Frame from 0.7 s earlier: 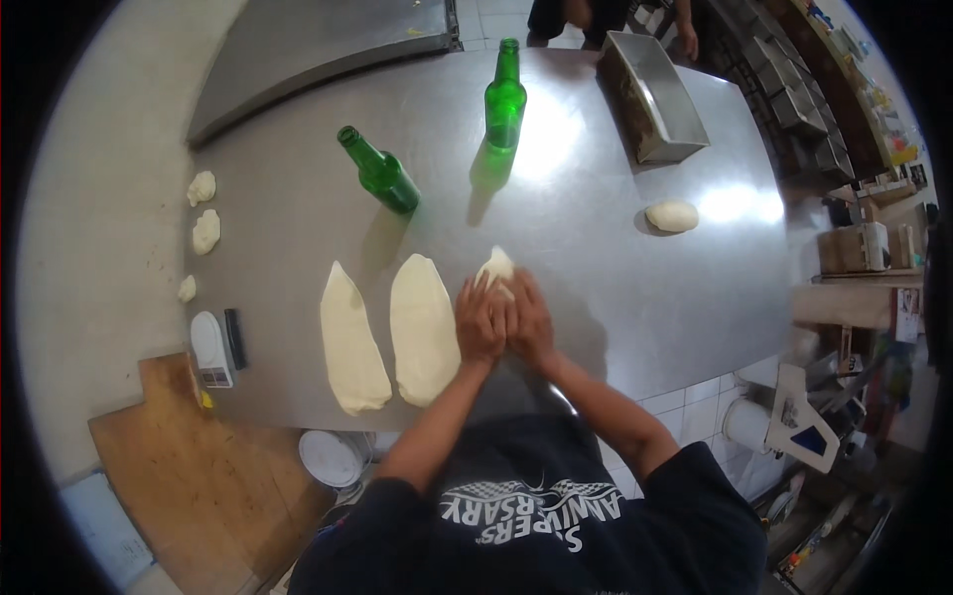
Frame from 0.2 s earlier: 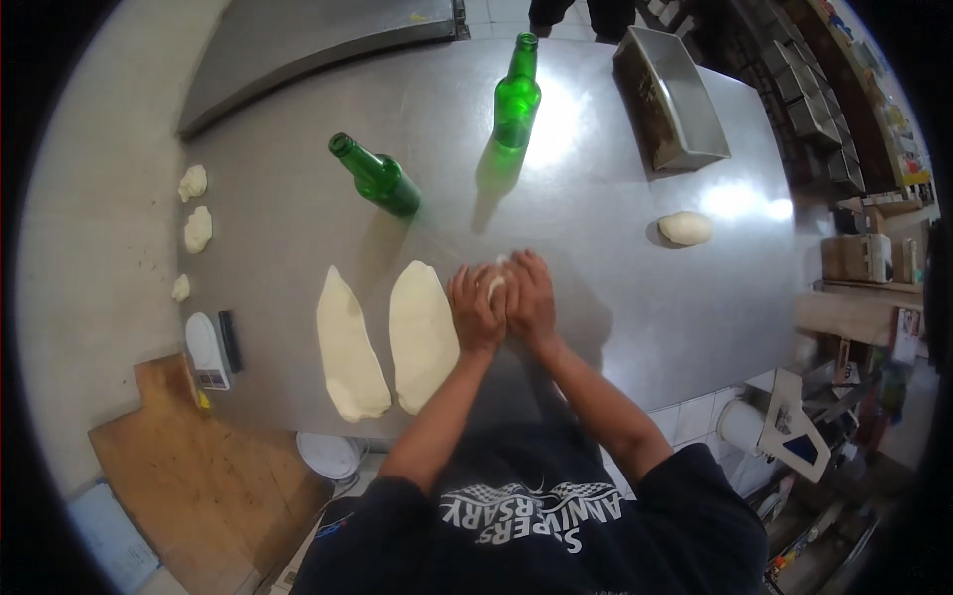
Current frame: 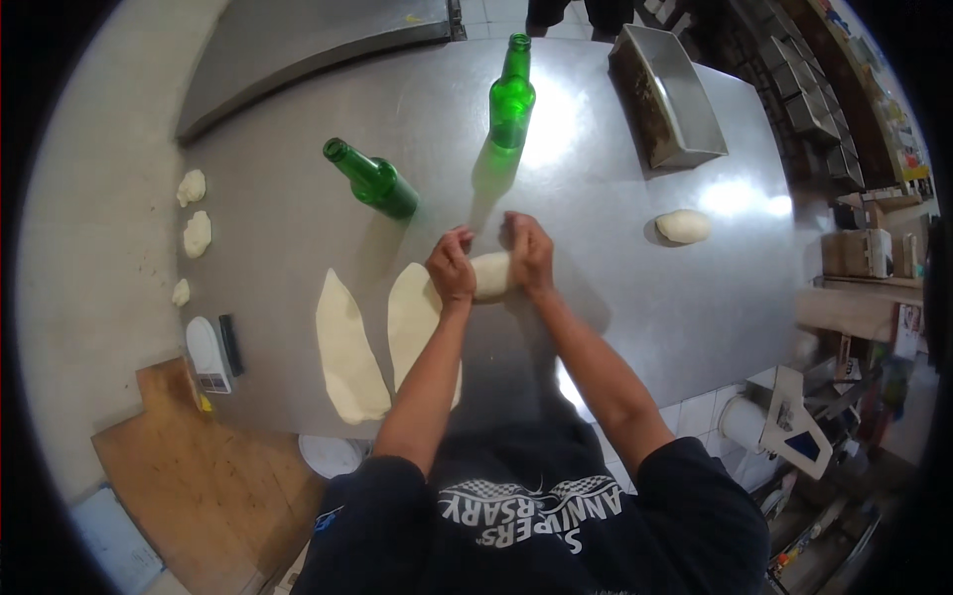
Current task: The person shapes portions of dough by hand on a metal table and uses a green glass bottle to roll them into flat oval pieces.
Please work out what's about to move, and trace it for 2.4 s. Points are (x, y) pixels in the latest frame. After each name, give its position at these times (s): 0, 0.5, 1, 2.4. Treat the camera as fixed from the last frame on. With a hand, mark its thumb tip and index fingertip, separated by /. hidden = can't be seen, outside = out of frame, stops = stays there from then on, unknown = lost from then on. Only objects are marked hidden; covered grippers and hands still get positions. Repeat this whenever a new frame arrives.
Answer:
rolled dough piece: (491, 275) (487, 259) (683, 273) (661, 287)
left hand: (452, 237)/(469, 235) (449, 236)/(455, 231) (677, 279)/(668, 245) (424, 315)/(408, 286)
right hand: (515, 224)/(505, 220) (505, 230)/(498, 228) (700, 260)/(681, 250) (449, 304)/(446, 288)

